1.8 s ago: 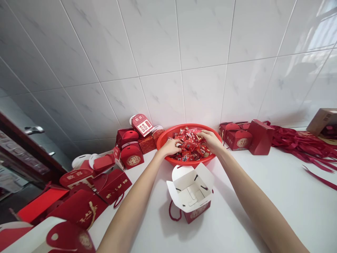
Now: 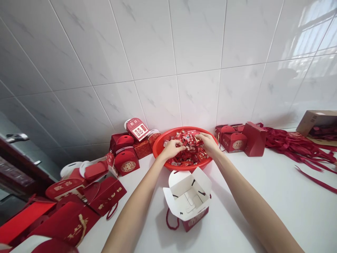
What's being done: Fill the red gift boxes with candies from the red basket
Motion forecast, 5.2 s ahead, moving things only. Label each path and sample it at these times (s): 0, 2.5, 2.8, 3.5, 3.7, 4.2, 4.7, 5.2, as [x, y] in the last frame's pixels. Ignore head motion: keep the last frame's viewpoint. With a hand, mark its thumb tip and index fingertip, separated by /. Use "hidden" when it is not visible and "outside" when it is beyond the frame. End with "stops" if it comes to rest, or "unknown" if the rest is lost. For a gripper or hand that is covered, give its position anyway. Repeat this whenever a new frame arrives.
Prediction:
red gift box with round gold emblem: [189, 202] [189, 202] [189, 202] [189, 206] [191, 205] [190, 206] [192, 216] [191, 210]
handful of red wrapped candies: [199, 139] hidden [195, 175] [188, 206] [188, 206] hidden hidden hidden

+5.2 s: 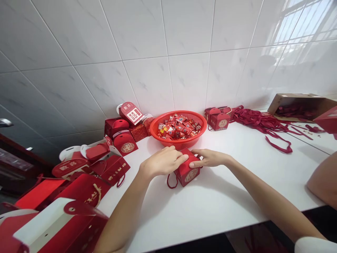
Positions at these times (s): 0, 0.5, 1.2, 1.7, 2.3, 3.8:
red gift box with round gold emblem: [187, 168] [187, 164] [194, 164] [196, 164] [196, 163] [237, 119]
left hand: [185, 157]/[176, 168] [184, 161]/[180, 159] [193, 162]/[193, 148] [185, 163]/[190, 148] [181, 143]/[184, 133] [202, 157]/[204, 156]
right hand: [189, 167]/[193, 162] [195, 147]/[201, 150] [202, 166]/[198, 156] [209, 152]/[206, 147] [209, 146]/[208, 143] [237, 106]/[237, 103]

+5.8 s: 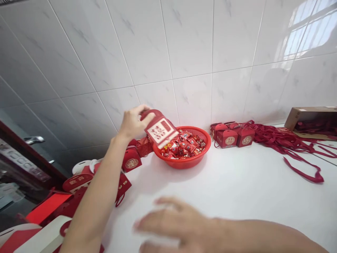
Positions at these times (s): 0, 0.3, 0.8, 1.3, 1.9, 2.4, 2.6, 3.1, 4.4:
red gift box with white double-happiness label: [160, 129] [198, 184] [202, 221] [183, 202] [186, 200] [188, 190] [184, 189] stops
left hand: [151, 114]/[150, 115] [196, 162]/[196, 164] [208, 230]/[194, 224] [186, 215]/[188, 188] [194, 208]/[184, 190] [194, 177]/[184, 168] [179, 159]/[178, 156] [183, 164]/[185, 154] [176, 139]/[179, 135]

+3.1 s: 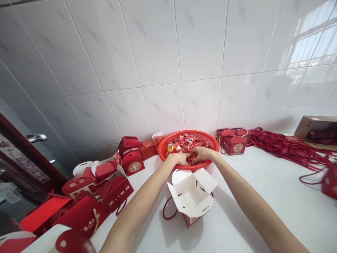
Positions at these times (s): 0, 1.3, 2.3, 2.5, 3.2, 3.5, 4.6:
handful of red wrapped candies: hidden [187, 151] [191, 145] [191, 145] [198, 145] [199, 145] [201, 143]
left hand: [190, 171]/[192, 160] [183, 143]/[186, 139] [191, 147]/[190, 141] [191, 147]/[190, 140] [181, 160]/[183, 158] [183, 162]/[185, 159] [189, 168]/[189, 160]
right hand: [193, 165]/[191, 161] [191, 149]/[193, 151] [195, 148]/[190, 141] [192, 145]/[189, 142] [196, 144]/[199, 143] [195, 143]/[197, 143] [197, 140]/[198, 139]

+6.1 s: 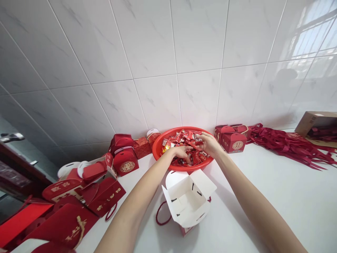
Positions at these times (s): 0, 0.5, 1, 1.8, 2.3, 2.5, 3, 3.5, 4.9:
left hand: [190, 166]/[195, 151] [189, 159]/[194, 148] [182, 142]/[185, 130] [184, 143]/[185, 135] [184, 140]/[184, 132] [186, 140]/[185, 132] [187, 134]/[188, 135] [190, 140]/[190, 135] [185, 135]/[186, 134]
right hand: [195, 137]/[197, 135] [196, 136]/[198, 136] [196, 135]/[198, 135] [194, 136]/[196, 136] [191, 140]/[193, 139] [189, 144]/[190, 141] [191, 140]/[192, 139] [191, 138]/[194, 138] [193, 134]/[196, 136]

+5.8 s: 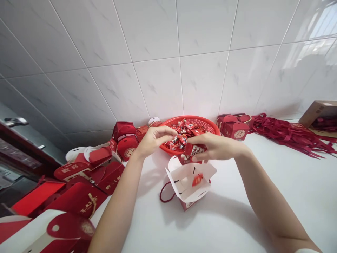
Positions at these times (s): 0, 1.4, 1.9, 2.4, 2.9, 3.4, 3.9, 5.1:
red gift box with white double-happiness label: [191, 183] [193, 188] [193, 193] [192, 195] [196, 195] [193, 191] [192, 192] [267, 148]
handful of red wrapped candies: [193, 151] [192, 192] [192, 192] hidden hidden hidden hidden hidden
left hand: [175, 138]/[178, 137] [180, 197]/[183, 185] [182, 190]/[184, 167] [187, 181]/[185, 172] [198, 197]/[188, 189] [186, 187]/[186, 175] [186, 183]/[192, 170] [173, 147]/[175, 136]
right hand: [193, 158]/[194, 157] [203, 167]/[210, 161] [212, 193]/[202, 172] [192, 190]/[201, 190] [200, 192]/[195, 172] [203, 175]/[212, 168] [196, 173]/[196, 171] [271, 126]/[272, 128]

